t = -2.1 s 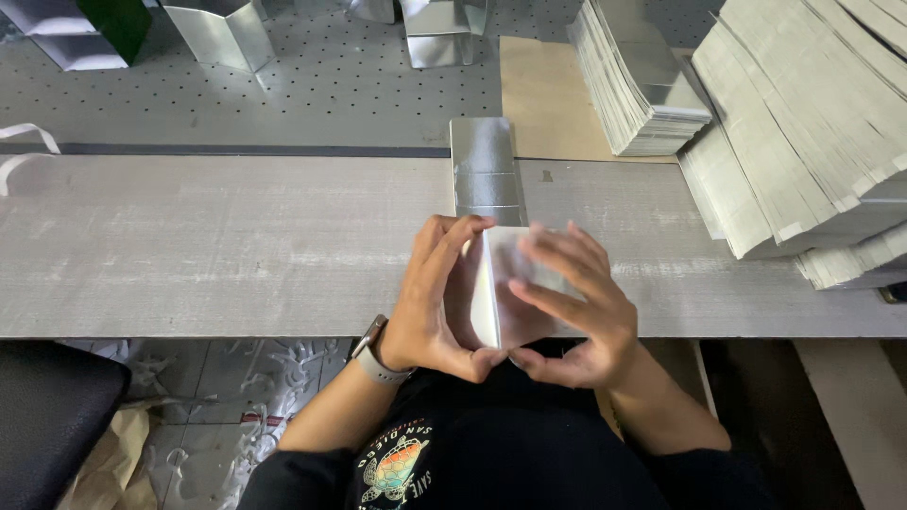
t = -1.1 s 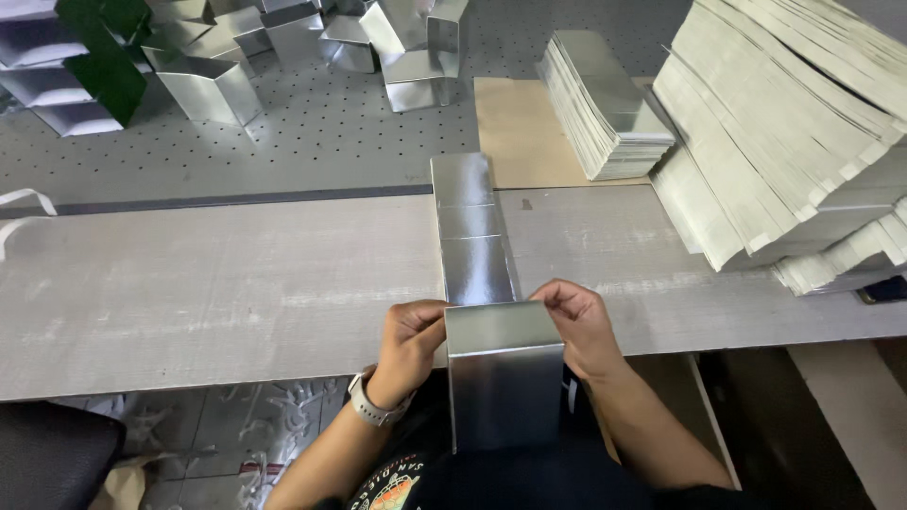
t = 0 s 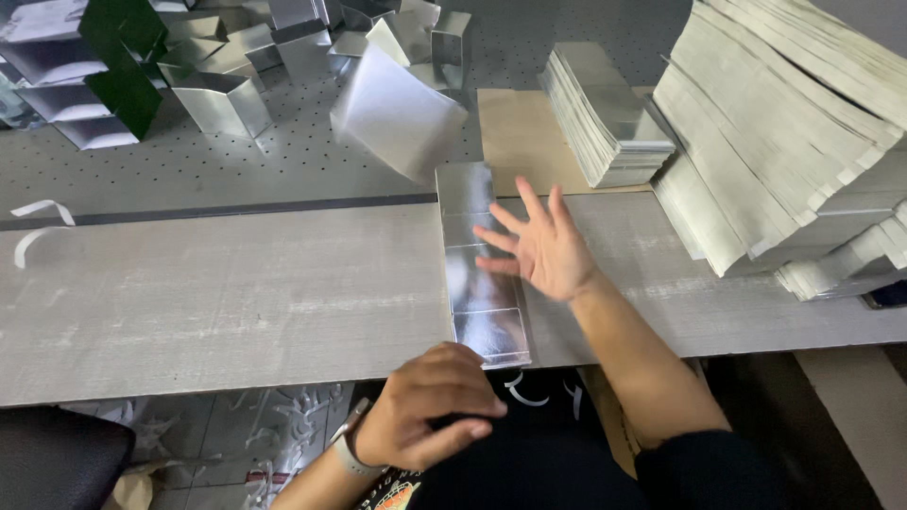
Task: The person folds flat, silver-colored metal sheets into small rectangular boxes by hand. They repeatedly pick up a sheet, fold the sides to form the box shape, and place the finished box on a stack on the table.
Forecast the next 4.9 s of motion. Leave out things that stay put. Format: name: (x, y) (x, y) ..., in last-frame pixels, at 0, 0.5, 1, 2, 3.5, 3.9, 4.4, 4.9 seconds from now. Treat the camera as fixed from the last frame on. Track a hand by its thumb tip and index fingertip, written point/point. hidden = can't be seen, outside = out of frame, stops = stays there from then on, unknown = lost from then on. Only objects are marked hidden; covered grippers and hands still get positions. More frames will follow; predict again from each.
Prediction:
creased silver sheet: (479, 259) (476, 258) (477, 257) (495, 275) (490, 266) (487, 277) (493, 313) (495, 296)
left hand: (488, 427)/(502, 413) (477, 368)/(470, 332) (477, 360)/(470, 338) (465, 342)/(467, 319) (470, 339)/(441, 305) (459, 353)/(465, 292) (461, 346)/(472, 313) (474, 344)/(454, 349)
right hand: (559, 189)/(520, 179) (495, 372)/(501, 336) (502, 361)/(506, 341) (523, 332)/(517, 312) (507, 330)/(535, 326) (525, 361)/(548, 344) (518, 326)/(513, 312) (515, 337)/(534, 348)

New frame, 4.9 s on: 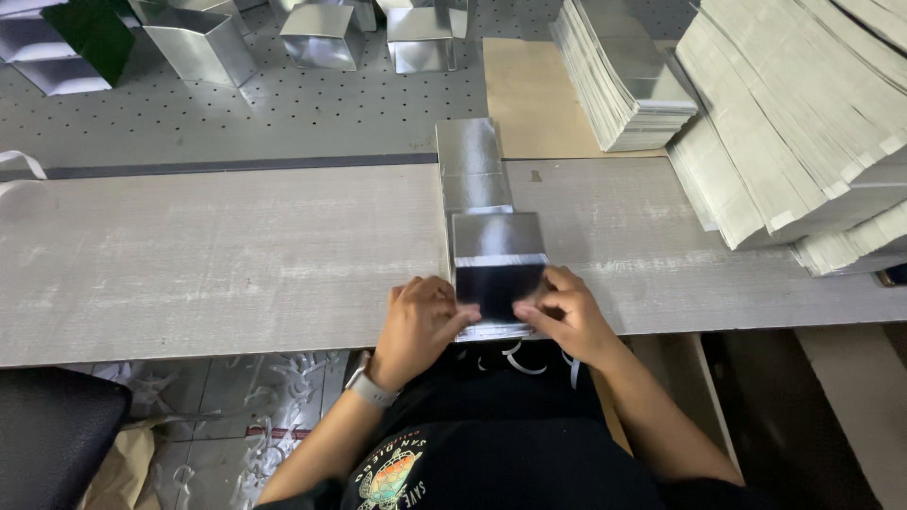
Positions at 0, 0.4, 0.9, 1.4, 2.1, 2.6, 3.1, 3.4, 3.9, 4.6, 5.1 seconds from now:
creased silver sheet: (499, 269) (508, 276) (498, 255) (494, 256) (398, 229) (369, 215) (388, 209) (415, 249) (440, 300) (504, 311) (501, 309)
white tape backing strip: hidden hidden hidden hidden (517, 282) (516, 301) (533, 325) (612, 302) (539, 363) hidden hidden
left hand: (475, 318)/(454, 322) (470, 329)/(453, 284) (480, 320)/(455, 317) (477, 320)/(458, 302) (477, 288)/(490, 290) (493, 302)/(505, 312) (507, 318)/(519, 324) (439, 321)/(411, 284) (331, 389)/(281, 229) (488, 403)/(484, 236) (490, 393)/(490, 234)
right hand: (518, 311)/(536, 322) (518, 329)/(532, 296) (511, 317)/(518, 299) (533, 285)/(532, 294) (571, 303)/(576, 297) (520, 305)/(521, 305) (528, 313)/(537, 319) (638, 295)/(640, 304) (583, 312)/(574, 282) (523, 405)/(543, 271) (499, 395)/(516, 271)

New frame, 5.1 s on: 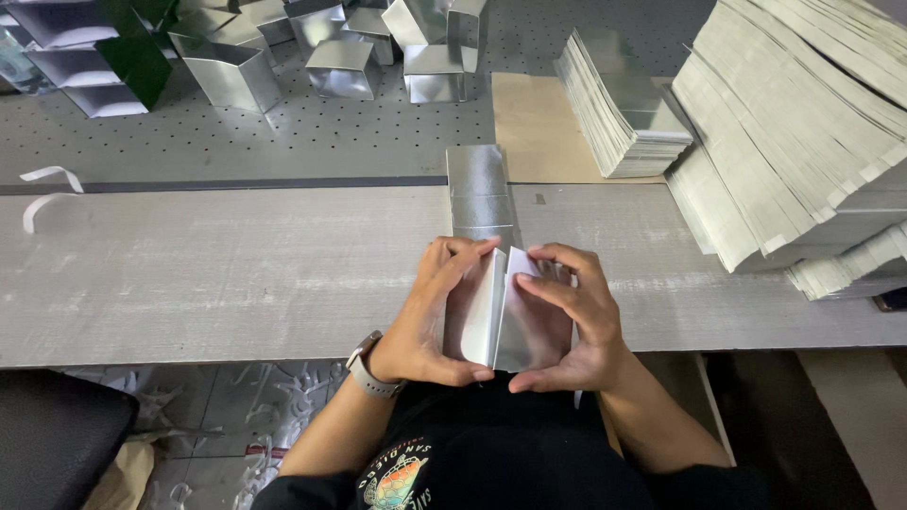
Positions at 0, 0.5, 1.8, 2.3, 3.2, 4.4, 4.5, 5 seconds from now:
creased silver sheet: (506, 312) (503, 312) (502, 315) (500, 305) (516, 363) (500, 374) (506, 337) (504, 274)
left hand: (495, 391)/(497, 242) (497, 395)/(500, 246) (496, 390)/(496, 245) (498, 369)/(484, 245) (473, 315)/(487, 295) (478, 318)/(478, 312) (460, 293)/(473, 293) (467, 295)/(462, 282)
right hand: (502, 395)/(521, 277) (497, 387)/(516, 283) (491, 385)/(504, 288) (491, 381)/(496, 277) (554, 292)/(552, 305) (527, 352)/(520, 304) (549, 307)/(545, 283) (553, 281)/(542, 266)

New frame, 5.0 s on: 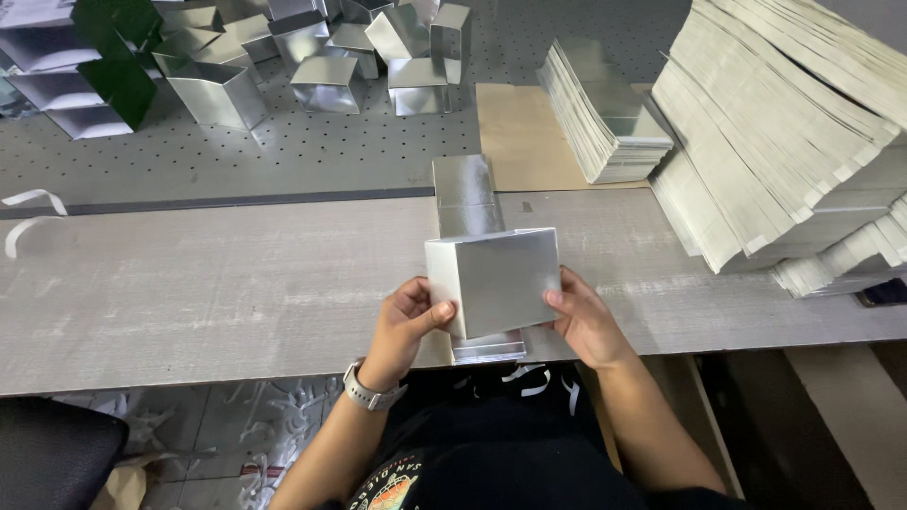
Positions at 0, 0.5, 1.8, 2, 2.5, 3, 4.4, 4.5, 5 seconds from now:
creased silver sheet: (493, 283) (492, 269) (378, 74) (358, 40) stops
creased silver sheet: (466, 201) (466, 201) (475, 254) (476, 253) (474, 252) (474, 250) (477, 252) (479, 253) (475, 269)
left hand: (457, 306)/(453, 292) (437, 293)/(454, 277) (481, 369)/(472, 326) (477, 361)/(471, 328) (477, 352)/(471, 329) (477, 337)/(471, 330) (449, 331)/(460, 309) (451, 327)/(459, 311) (457, 321)/(465, 314)
right hand: (542, 289)/(531, 275) (540, 298)/(535, 278) (493, 356)/(499, 317) (495, 366)/(500, 323) (498, 353)/(501, 326) (500, 339)/(502, 323) (504, 346)/(502, 308) (503, 344)/(504, 307) (511, 315)/(511, 318)

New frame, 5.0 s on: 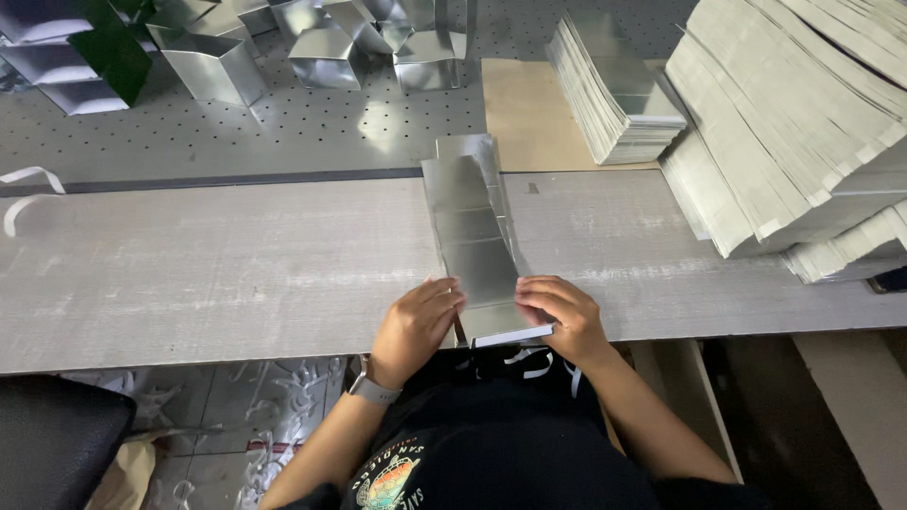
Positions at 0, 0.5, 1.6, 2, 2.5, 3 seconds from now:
creased silver sheet: (478, 252) (474, 248) (505, 255) (505, 268) (503, 304) (531, 270)
left hand: (459, 305)/(467, 298) (461, 300)/(462, 293) (484, 253)/(480, 275) (493, 286)/(487, 294) (482, 266)/(482, 260) (498, 308)/(473, 282)
right hand: (514, 299)/(514, 302) (521, 298)/(520, 292) (522, 242)/(552, 183) (520, 278)/(544, 243) (520, 274)/(534, 270) (567, 196)/(581, 192)

